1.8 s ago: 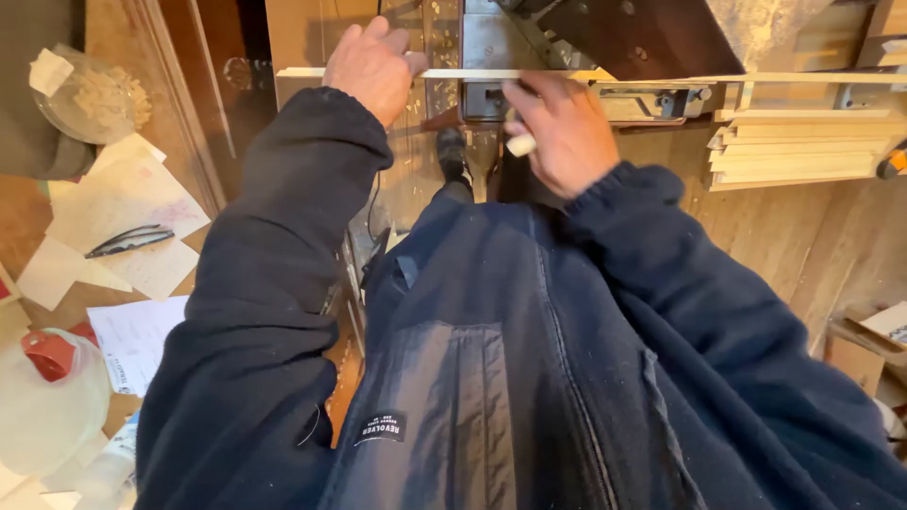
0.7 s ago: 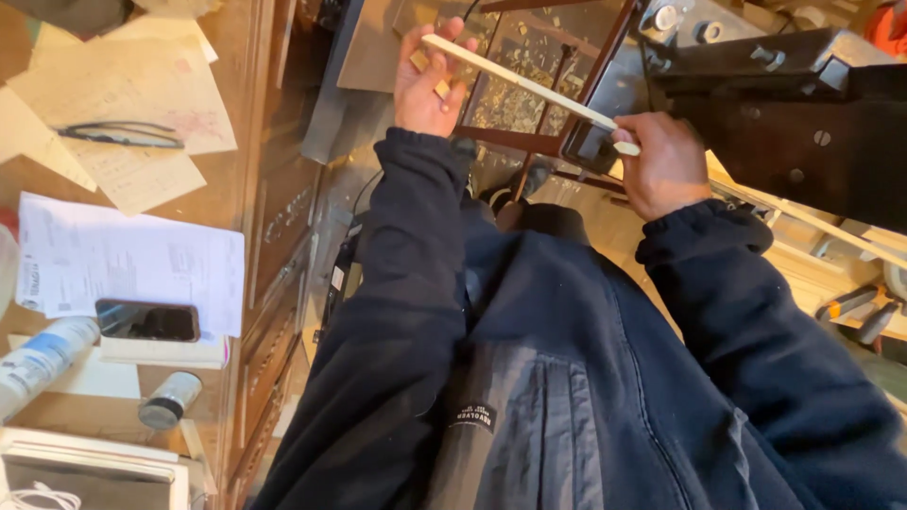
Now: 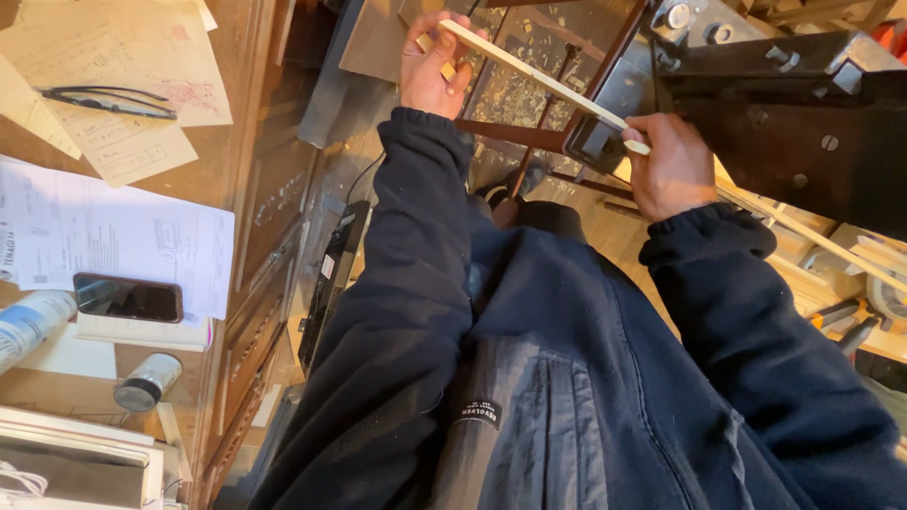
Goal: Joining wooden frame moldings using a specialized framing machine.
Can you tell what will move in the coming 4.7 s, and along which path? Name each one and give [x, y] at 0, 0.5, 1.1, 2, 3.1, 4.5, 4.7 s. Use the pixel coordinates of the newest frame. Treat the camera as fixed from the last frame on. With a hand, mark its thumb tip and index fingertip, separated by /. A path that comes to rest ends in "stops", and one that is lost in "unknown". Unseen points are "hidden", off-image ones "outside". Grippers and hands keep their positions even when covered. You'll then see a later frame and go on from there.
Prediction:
long pale wooden molding strip: [666, 150] [667, 148] [669, 140] [710, 150] [730, 150] [726, 137] [707, 139]
short pale wooden block: [638, 146] [642, 143] [644, 134] [657, 141] [674, 141] [707, 193] [749, 253]
small yellowish wooden offcut: [438, 58] [442, 55] [441, 48] [440, 134] [651, 108] [666, 112] [671, 112]
left hand: [441, 39]/[439, 19] [439, 33]/[440, 16] [435, 25]/[436, 7] [452, 129]/[460, 121] [648, 83]/[668, 77] [653, 99]/[654, 98] [652, 102]/[658, 97]
right hand: [627, 133]/[633, 127] [629, 131]/[628, 121] [632, 124]/[633, 113] [658, 127]/[661, 111] [679, 139]/[694, 109] [705, 170]/[727, 134] [758, 229]/[766, 219]

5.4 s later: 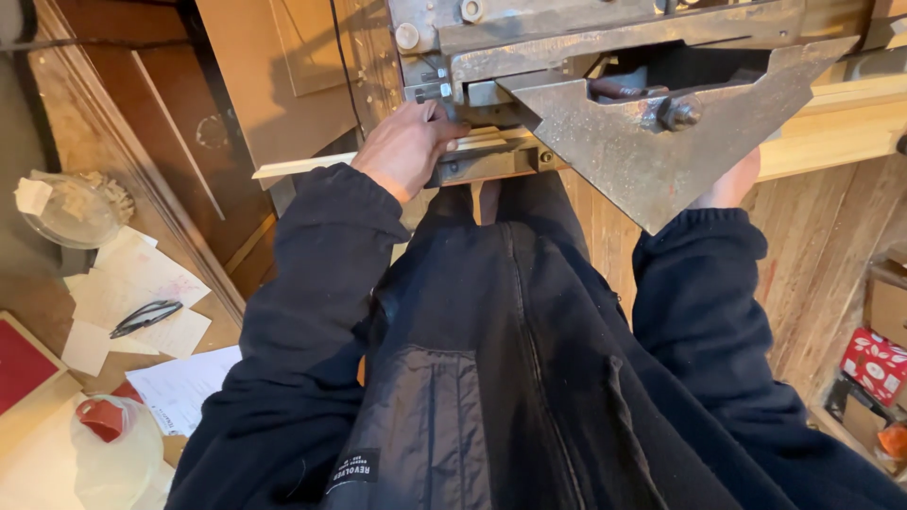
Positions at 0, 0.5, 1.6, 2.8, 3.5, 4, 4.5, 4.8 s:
long pale wooden molding strip: [522, 135] [523, 138] [504, 140] [486, 134] [495, 139] [489, 145] [318, 161] [727, 106]
left hand: [447, 142]/[461, 131] [451, 141]/[466, 133] [465, 137]/[476, 125] [480, 126]/[482, 118] [486, 131]/[493, 123] [474, 131]/[480, 116] [481, 128]/[486, 108] [478, 122]/[482, 108]
right hand: [738, 115]/[720, 106] [742, 121]/[723, 113] [744, 113]/[729, 102] [743, 127]/[759, 102] [617, 116]/[614, 91] [642, 104]/[648, 76] [649, 109]/[651, 84] [614, 130]/[620, 96]

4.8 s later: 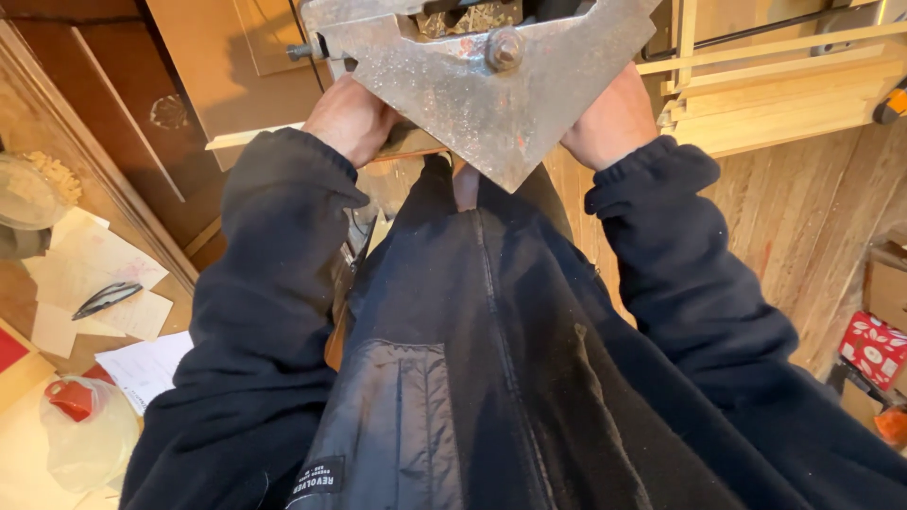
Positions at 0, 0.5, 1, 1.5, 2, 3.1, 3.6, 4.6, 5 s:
long pale wooden molding strip: [655, 67] [657, 64] [657, 62] [425, 109] [449, 102] [432, 106] [424, 112] [424, 111] hidden
right hand: [541, 99]/[542, 61] [534, 94]/[537, 57] [531, 93]/[544, 59] [527, 93]/[544, 62] [544, 90]/[551, 65] [538, 80]/[559, 49] [564, 88]/[566, 55] [561, 100]/[561, 70] [562, 101]/[566, 76]

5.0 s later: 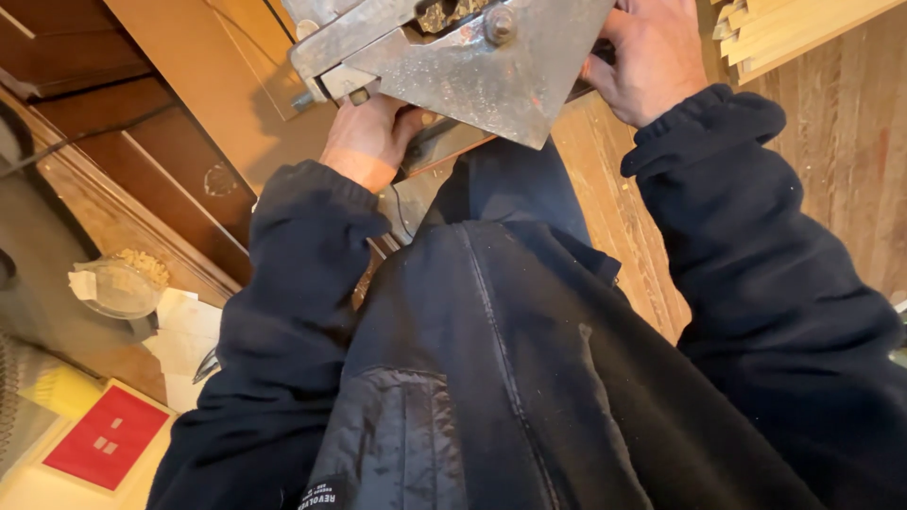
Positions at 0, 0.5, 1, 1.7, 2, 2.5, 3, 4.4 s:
long pale wooden molding strip: hidden hidden hidden [569, 47] [566, 47] [503, 85] [444, 121] [468, 108]
right hand: [585, 66]/[583, 38] [574, 65]/[585, 28] [571, 74]/[596, 40] [569, 74]/[593, 37] [567, 77]/[585, 38] [582, 75]/[597, 38] [582, 63]/[580, 29] [580, 73]/[572, 48]

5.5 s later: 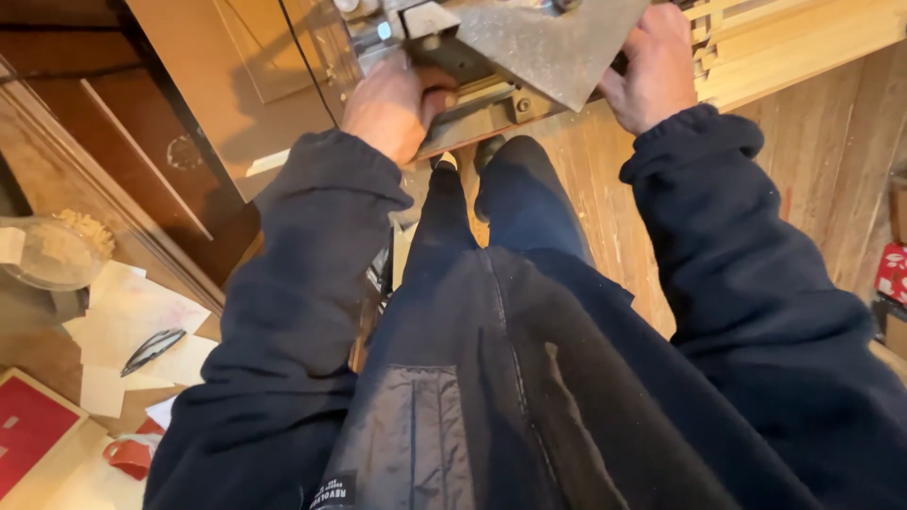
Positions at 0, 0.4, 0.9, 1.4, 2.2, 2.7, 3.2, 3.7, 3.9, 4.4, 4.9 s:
long pale wooden molding strip: [489, 92] [489, 88] [489, 96] [489, 91] [620, 22] [654, 11] [497, 96] [489, 104] [488, 104] [479, 105] [475, 106]
small yellowish wooden offcut: [476, 85] [477, 82] [474, 90] [471, 86] hidden hidden [477, 95] [471, 101] [471, 101] [465, 102] [463, 102]
left hand: [448, 94]/[447, 82] [446, 92]/[446, 80] [442, 94]/[441, 81] [439, 96]/[441, 83] [437, 100]/[435, 101] [438, 105]/[445, 89] [446, 104]/[446, 97] [447, 109]/[447, 99] [447, 108]/[443, 97] [443, 107]/[438, 92] [443, 105]/[429, 103]
right hand: [592, 62]/[590, 39] [591, 66]/[597, 33] [587, 73]/[588, 43] [580, 57]/[581, 20] [631, 29]/[635, 4] [687, 29]/[705, 3] [583, 127]/[574, 116] [532, 125]/[522, 123] [535, 128]/[522, 115] [534, 126]/[524, 117] [538, 134]/[529, 126]

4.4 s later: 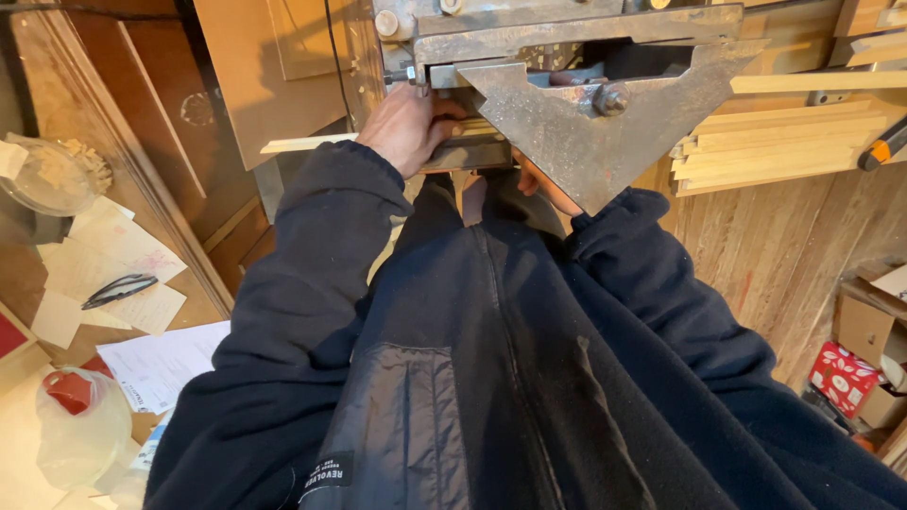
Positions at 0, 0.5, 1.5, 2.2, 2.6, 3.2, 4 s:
long pale wooden molding strip: [486, 129] [482, 128] [532, 130] [461, 145] [461, 169] [471, 165] [474, 161]
left hand: [455, 123]/[453, 109] [455, 121]/[442, 116] [467, 120]/[467, 110] [258, 193]/[235, 164] [290, 168]/[280, 155] [295, 160]/[289, 148] [294, 150]/[289, 137]
right hand: [529, 158]/[522, 148] [531, 165]/[525, 157] [456, 175]/[476, 107] [453, 172]/[454, 136] [460, 181]/[443, 157] [461, 174]/[446, 158] [466, 173]/[446, 154]

